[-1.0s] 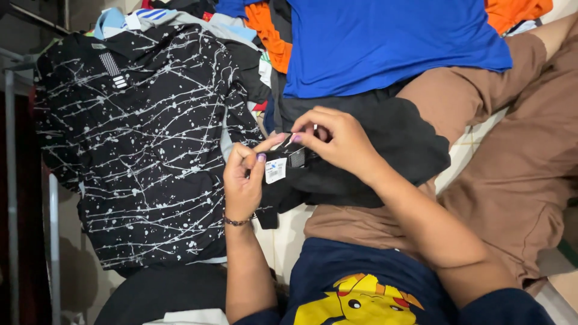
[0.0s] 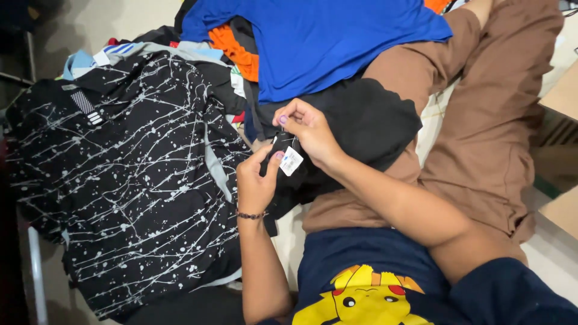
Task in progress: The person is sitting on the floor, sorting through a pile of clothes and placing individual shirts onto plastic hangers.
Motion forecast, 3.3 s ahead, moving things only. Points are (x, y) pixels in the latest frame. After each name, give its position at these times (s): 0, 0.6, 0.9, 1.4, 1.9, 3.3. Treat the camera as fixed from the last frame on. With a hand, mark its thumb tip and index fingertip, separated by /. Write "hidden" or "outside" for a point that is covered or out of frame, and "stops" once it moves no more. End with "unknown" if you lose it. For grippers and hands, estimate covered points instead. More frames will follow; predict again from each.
black garment with white tag: (352, 135) (349, 135) (347, 139) (333, 151) (322, 149) (315, 157)
left hand: (280, 153)/(282, 146) (283, 153)/(282, 143) (288, 153)/(291, 147) (261, 155)/(258, 145) (244, 170)/(247, 156) (233, 174)/(237, 167)
right hand: (277, 119)/(279, 119) (287, 138)/(286, 135) (289, 138)/(285, 135) (312, 147)/(323, 133) (351, 117)/(338, 111) (363, 118)/(355, 118)

